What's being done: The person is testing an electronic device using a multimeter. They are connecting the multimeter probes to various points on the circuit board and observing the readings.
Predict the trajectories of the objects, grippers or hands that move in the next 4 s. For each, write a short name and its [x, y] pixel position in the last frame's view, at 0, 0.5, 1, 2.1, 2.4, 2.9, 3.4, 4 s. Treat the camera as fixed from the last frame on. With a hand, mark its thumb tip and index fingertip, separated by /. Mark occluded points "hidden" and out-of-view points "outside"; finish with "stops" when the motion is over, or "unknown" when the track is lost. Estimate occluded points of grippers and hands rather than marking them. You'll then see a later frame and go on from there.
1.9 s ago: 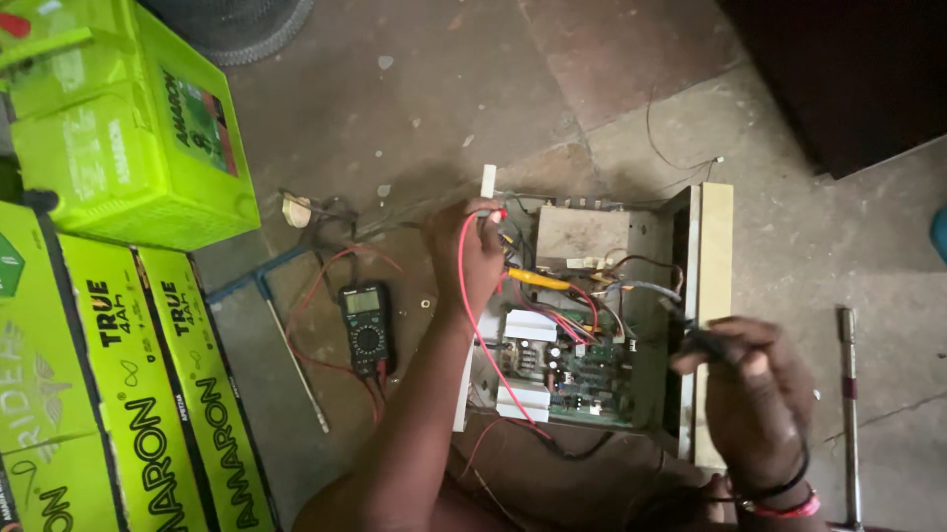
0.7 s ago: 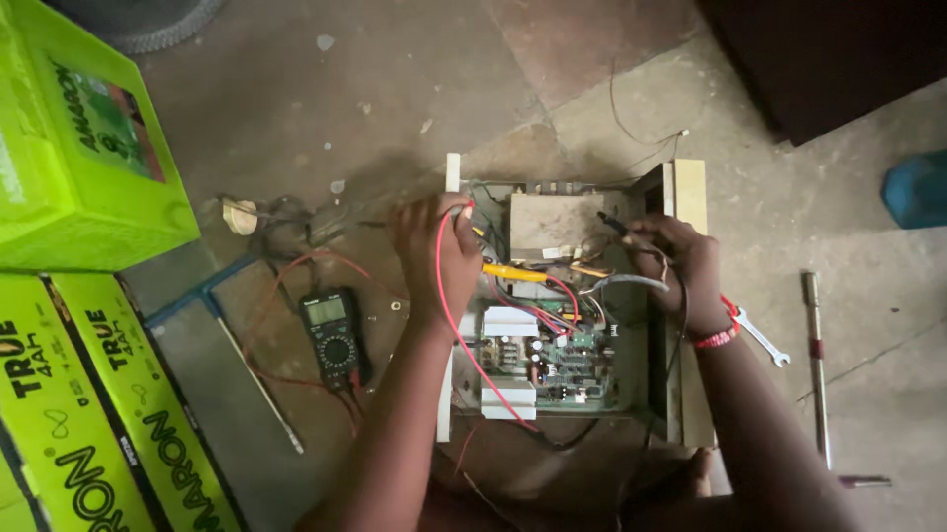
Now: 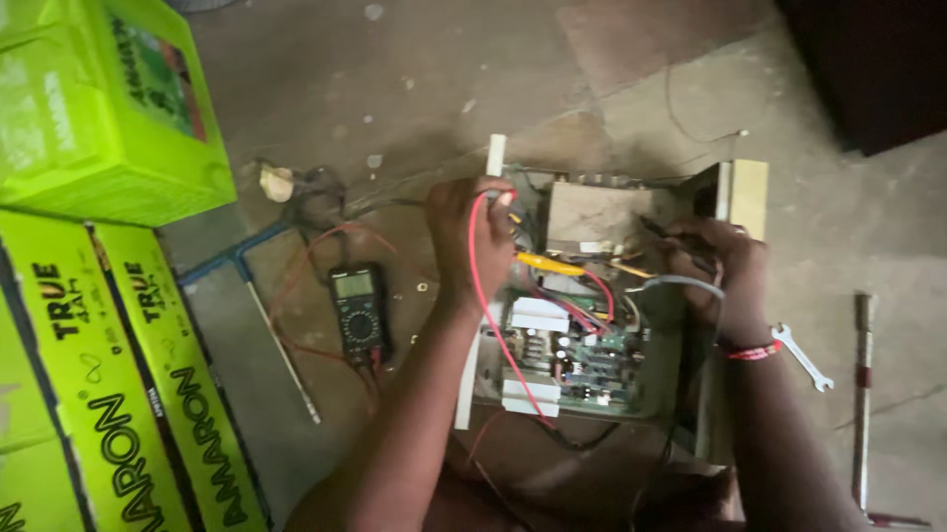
right hand: [679, 253]/[673, 232] [713, 254]/[708, 235] unknown

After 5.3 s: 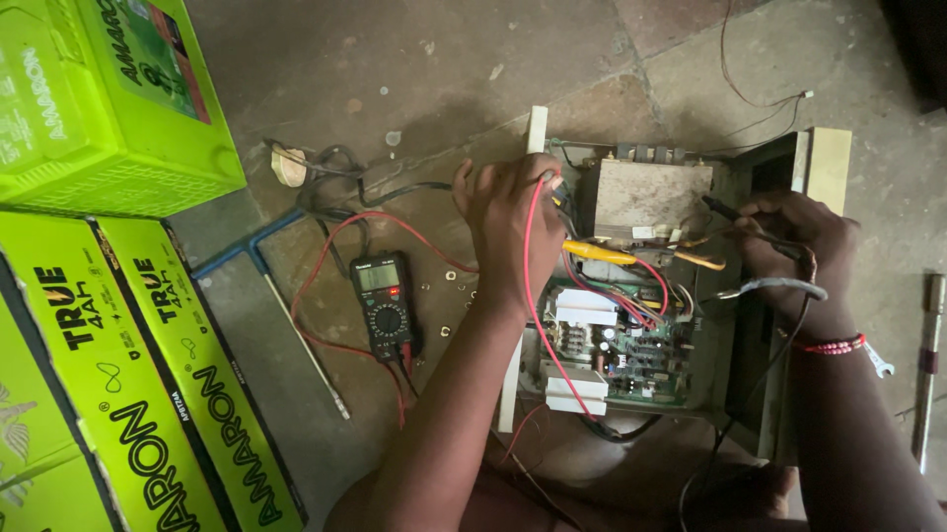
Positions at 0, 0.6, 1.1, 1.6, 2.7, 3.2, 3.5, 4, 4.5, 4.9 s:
black multimeter probe: [729, 214] [733, 206] [735, 209] [732, 207] [748, 210] [745, 227] [736, 221] [735, 221] [739, 225] [737, 229]
right hand: [745, 224]/[751, 216] [753, 220]/[760, 218] [753, 211]/[761, 217] [750, 226]/[756, 213] [760, 224]/[765, 214] [764, 243]/[769, 229] [758, 235]/[761, 225] [745, 241]/[749, 222] [745, 246]/[752, 226] [742, 252]/[749, 229]

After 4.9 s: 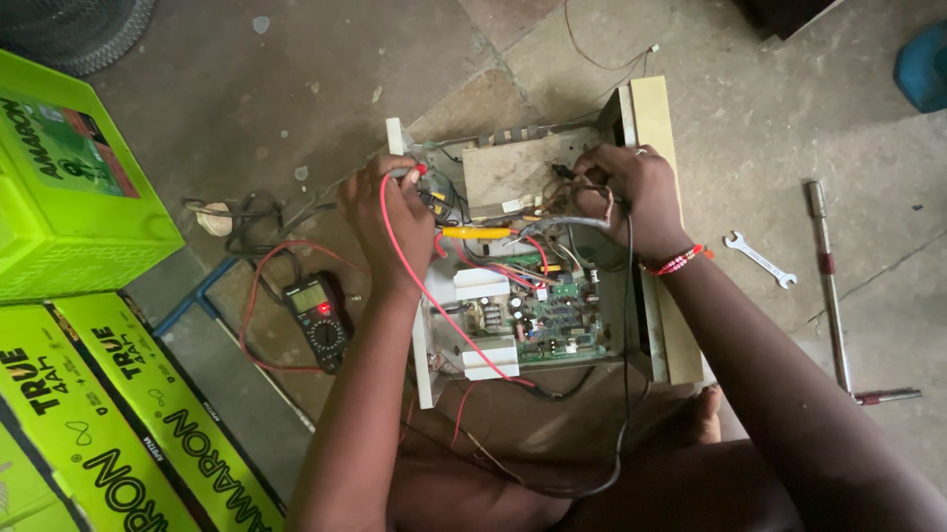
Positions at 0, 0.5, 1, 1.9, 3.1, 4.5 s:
left hand: [411, 180]/[408, 165] [409, 180]/[408, 166] [410, 180]/[409, 168] [411, 174]/[408, 166] [407, 180]/[403, 165] [430, 182]/[429, 169]
right hand: [582, 194]/[582, 174] [581, 192]/[580, 175] [593, 171]/[589, 164] [582, 179]/[586, 174] [582, 173]/[588, 168] [589, 181]/[591, 165]

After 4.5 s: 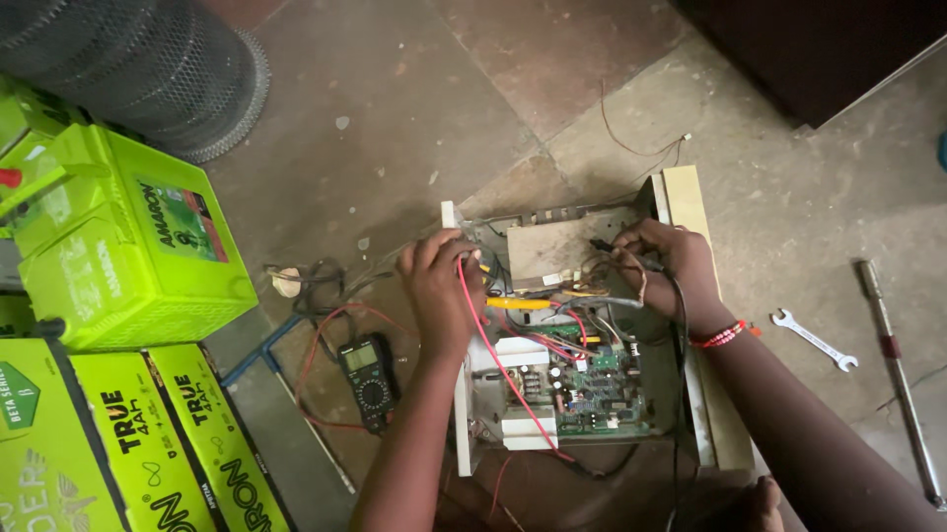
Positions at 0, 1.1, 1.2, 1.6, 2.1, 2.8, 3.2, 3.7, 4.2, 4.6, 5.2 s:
red multimeter probe: [471, 256] [456, 252] [454, 251] [454, 252] [453, 251] [450, 247] stops
black multimeter probe: [611, 250] [609, 251] [608, 251] [606, 253] [605, 254] [612, 240] [610, 240] [610, 235] [617, 230] stops
left hand: [472, 260]/[472, 249] [456, 254]/[452, 247] [455, 254]/[452, 247] [454, 256]/[454, 249] [453, 258]/[453, 251] [456, 257]/[453, 245] [454, 256]/[453, 243] [456, 256]/[451, 243] [455, 246]/[447, 243] stops
right hand: [619, 261]/[622, 247] [618, 259]/[618, 250] [617, 260]/[617, 250] [613, 263]/[614, 252] [613, 265]/[615, 253] [623, 251]/[632, 247] [631, 258]/[630, 248] [626, 247]/[638, 246] [633, 244]/[644, 240] [649, 235]/[654, 235] [642, 240]/[649, 240]

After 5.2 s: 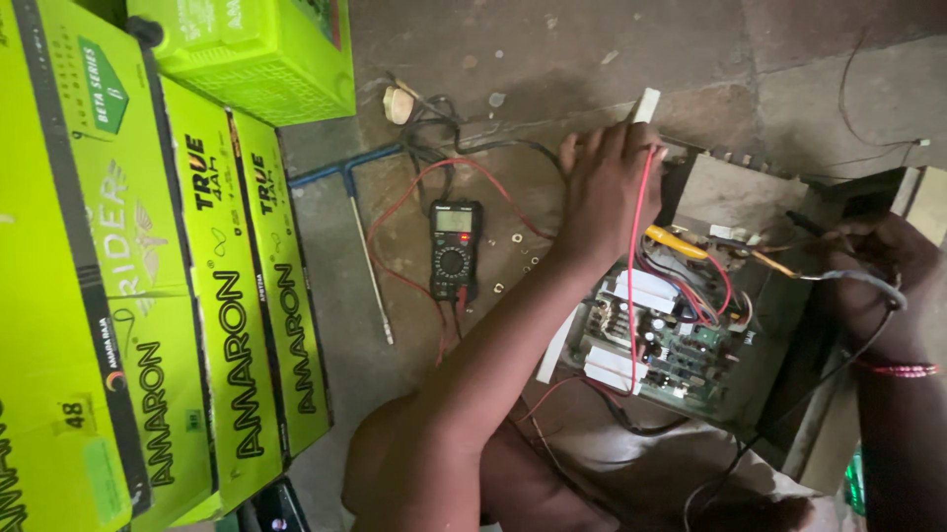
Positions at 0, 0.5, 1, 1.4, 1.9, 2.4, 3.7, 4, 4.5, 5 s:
red multimeter probe: [656, 149] [655, 153] [656, 151] [656, 152] [656, 152] [656, 152] [666, 159] [663, 170] [662, 161] [670, 162]
black multimeter probe: [811, 226] [810, 230] [811, 229] [811, 230] [814, 231] [815, 230] outside hidden hidden hidden
left hand: [659, 155]/[653, 141] [660, 155]/[652, 148] [661, 155]/[652, 146] [659, 156]/[651, 145] [660, 156]/[652, 147] [660, 155]/[652, 149] [672, 167]/[666, 153] [670, 173]/[664, 166] [669, 163]/[664, 155] [676, 166]/[675, 159]
right hand: [833, 249]/[840, 253] [832, 247]/[838, 257] [830, 247]/[837, 261] [827, 250]/[837, 259] [824, 250]/[835, 258] [825, 254]/[837, 259] outside outside outside outside/[860, 520]

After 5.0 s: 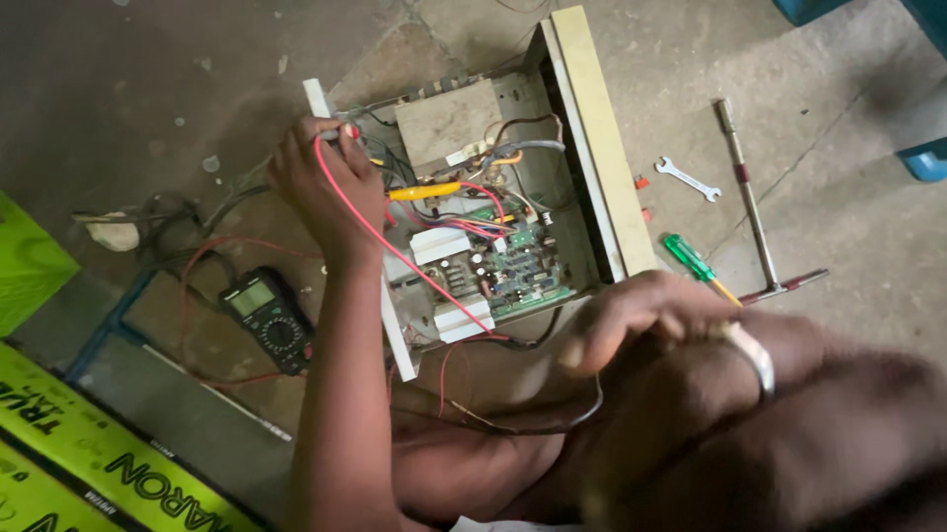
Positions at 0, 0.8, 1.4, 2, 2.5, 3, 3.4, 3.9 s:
red multimeter probe: [340, 133] [331, 132] [341, 134] [349, 136] [382, 271] [396, 278] [398, 268] [398, 265]
black multimeter probe: hidden [602, 110] [592, 110] [574, 120] [581, 124] [571, 138] [551, 157] [554, 170]
left hand: [350, 132]/[341, 129] [339, 132]/[328, 127] [350, 136]/[338, 129] [354, 136]/[343, 127] [373, 283]/[370, 275] [396, 280]/[389, 275] [397, 274]/[391, 267] [400, 269]/[392, 262]
right hand: [695, 305]/[640, 308] [611, 102]/[581, 105] [596, 114]/[599, 98] [574, 127]/[574, 117] [574, 123]/[573, 114] [561, 137]/[559, 126] [541, 164]/[539, 139] [537, 174]/[540, 157]

